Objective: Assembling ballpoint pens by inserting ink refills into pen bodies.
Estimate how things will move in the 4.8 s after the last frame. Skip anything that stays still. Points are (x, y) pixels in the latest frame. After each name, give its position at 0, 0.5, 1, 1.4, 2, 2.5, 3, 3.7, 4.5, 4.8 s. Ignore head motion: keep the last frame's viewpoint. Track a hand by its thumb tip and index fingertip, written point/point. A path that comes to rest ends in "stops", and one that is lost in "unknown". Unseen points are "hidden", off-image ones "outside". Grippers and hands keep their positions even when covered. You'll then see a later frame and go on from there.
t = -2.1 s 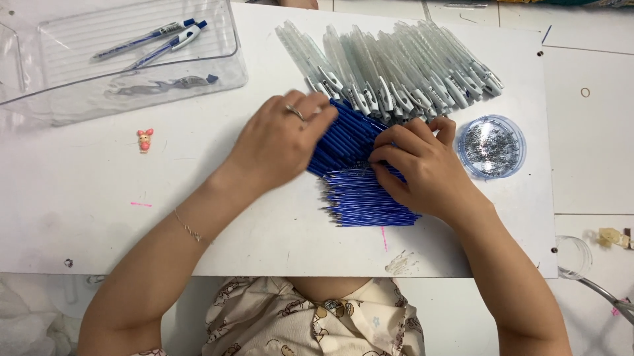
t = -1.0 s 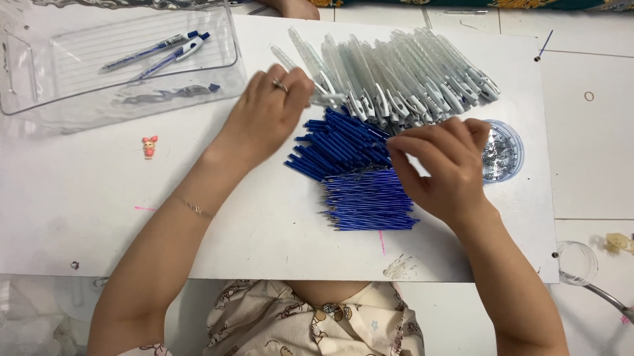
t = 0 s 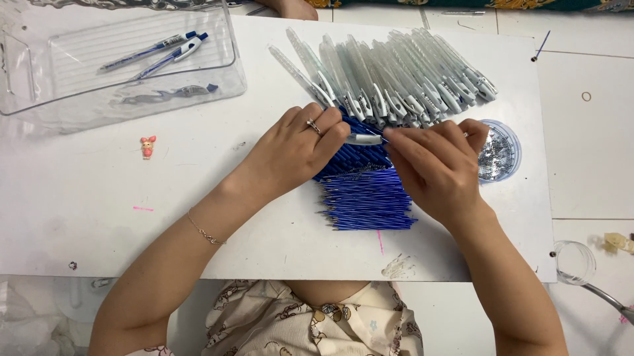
clear pen barrel with white clip: (342, 137) (325, 122) (325, 124) (333, 133) (314, 108) (314, 108) (322, 120) (332, 122) (171, 85) (171, 85)
thin blue ink refill: hidden (374, 186) (404, 140) (377, 139) hidden hidden hidden hidden hidden hidden
dark blue plastic plunger: hidden hidden hidden hidden (360, 142) (384, 129) (388, 126) (376, 128) hidden hidden
left hand: (335, 131)/(337, 129) (318, 119)/(322, 114) (318, 120)/(321, 116) (329, 127)/(333, 121) (307, 105)/(313, 100) (305, 103)/(312, 105) (321, 112)/(322, 109) (326, 109)/(343, 103) (314, 119)/(312, 119) (347, 181)/(348, 170)
right hand: (387, 140)/(383, 136) (379, 194)/(376, 189) (416, 140)/(414, 143) (395, 138)/(393, 141) (355, 145)/(363, 136) (389, 129)/(387, 133) (414, 125)/(417, 129) (382, 136)/(383, 124) (365, 186)/(363, 175) (364, 174)/(363, 173)

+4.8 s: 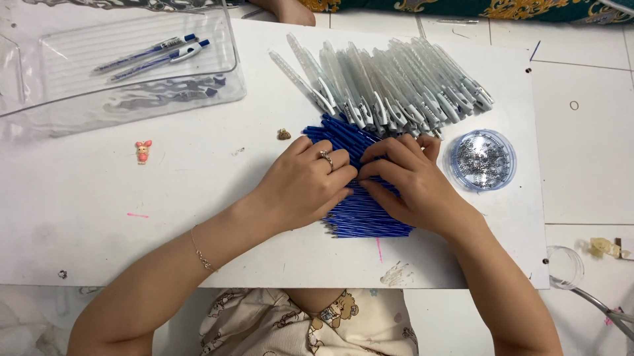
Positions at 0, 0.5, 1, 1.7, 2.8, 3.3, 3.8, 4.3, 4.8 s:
clear pen barrel with white clip: (301, 82) (301, 82) (301, 82) (301, 82) (301, 92) (321, 118) (331, 127) (333, 132) (324, 135)
thin blue ink refill: hidden (366, 201) (366, 200) (393, 177) (400, 150) (398, 147) (397, 146) (391, 151) hidden
left hand: (347, 186)/(348, 175) (335, 151)/(331, 150) (335, 151)/(327, 153) (337, 154)/(330, 154) (286, 95)/(307, 89) (299, 114)/(328, 107) (307, 117)/(337, 114) (312, 124)/(335, 124) (302, 118)/(319, 125)
right hand: (364, 178)/(363, 177) (366, 204)/(368, 199) (362, 204)/(369, 201) (389, 172)/(389, 176) (400, 147)/(396, 147) (402, 143)/(395, 144) (401, 142)/(395, 146) (400, 144)/(389, 143) (400, 150)/(397, 130)

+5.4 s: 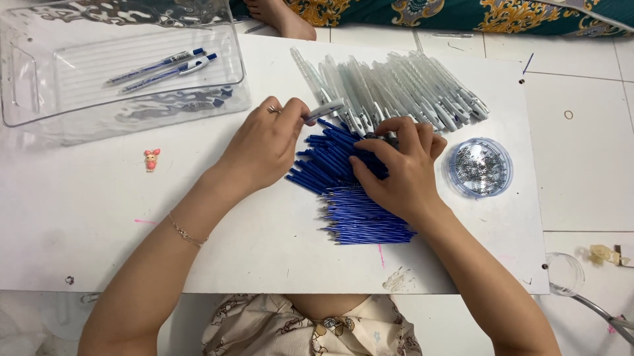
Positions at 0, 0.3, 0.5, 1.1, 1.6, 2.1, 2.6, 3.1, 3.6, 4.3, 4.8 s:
clear pen barrel with white clip: (309, 117) (318, 121) (313, 119) (324, 130) (340, 145) (166, 66) (190, 96) (190, 96) (190, 96) (190, 96) hidden
thin blue ink refill: hidden hidden hidden hidden hidden (380, 196) (392, 194) (388, 192) (388, 189) (393, 188) (397, 185)
dark blue plastic plunger: hidden (355, 151) (370, 140) (384, 137) (375, 152) (211, 54) hidden hidden hidden hidden hidden
left hand: (296, 119)/(306, 122) (305, 126)/(315, 131) (302, 121)/(311, 128) (302, 120)/(313, 126) (328, 130)/(326, 143) (154, 75)/(162, 62) (331, 157)/(326, 160) (343, 181)/(337, 187) (344, 183)/(343, 184) (354, 183)/(350, 180) (361, 178)/(354, 179)
right hand: (352, 150)/(358, 146) (355, 149)/(360, 150) (376, 137)/(377, 140) (406, 132)/(406, 134) (385, 144)/(382, 146) (387, 202)/(387, 193) (399, 200)/(391, 194) (392, 196)/(388, 193) (385, 194)/(381, 189) (385, 188)/(381, 186) (387, 186)/(381, 189)

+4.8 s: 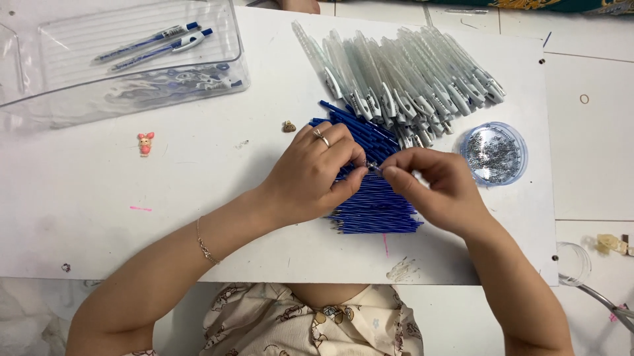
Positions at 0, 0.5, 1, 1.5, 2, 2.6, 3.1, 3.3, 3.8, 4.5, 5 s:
clear pen barrel with white clip: (316, 59) (316, 59) (316, 59) (316, 59) (324, 54) (339, 111) (340, 115) (340, 123) (344, 133) (338, 129) (338, 140)
thin blue ink refill: (401, 173) (399, 169) (446, 146) (435, 162) (432, 160) (423, 142) (417, 142) (417, 144) (406, 150) (389, 150) (383, 158)
left hand: (364, 166)/(356, 166) (352, 160)/(350, 172) (351, 168)/(347, 163) (332, 138)/(332, 137) (318, 68)/(332, 63) (352, 108)/(348, 118) (352, 108)/(350, 121) (352, 117)/(350, 128) (363, 136)/(359, 145) (354, 132)/(362, 138) (367, 155)/(370, 155)
right hand: (391, 174)/(384, 177) (386, 171)/(383, 159) (436, 147)/(441, 140) (421, 158)/(422, 157) (421, 152)/(419, 152) (419, 130)/(415, 129) (410, 133)/(407, 134) (412, 137)/(407, 139) (409, 140)/(404, 145) (417, 147)/(398, 151) (406, 156)/(383, 155)

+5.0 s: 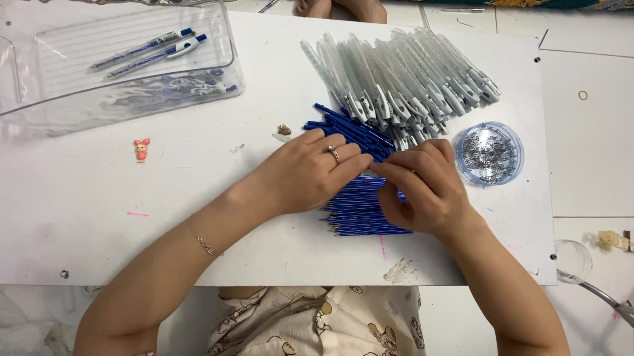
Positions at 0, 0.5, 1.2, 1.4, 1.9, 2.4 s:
clear pen barrel with white clip: (325, 151) (299, 138) (290, 139) (299, 151) (282, 150) (308, 157)
thin blue ink refill: (371, 168) (351, 171) (350, 171) (352, 174) hidden hidden
dark blue plastic plunger: hidden hidden hidden hidden (357, 166) (369, 173)
left hand: (355, 165)/(359, 164) (315, 153)/(322, 152) (314, 158)/(316, 154) (321, 162)/(324, 163) (292, 172)/(295, 164) (328, 175)/(331, 172)
right hand: (394, 166)/(371, 165) (403, 168)/(407, 152) (366, 175)/(364, 172) (359, 177)/(361, 148) (362, 165)/(359, 159) (367, 176)/(364, 176)

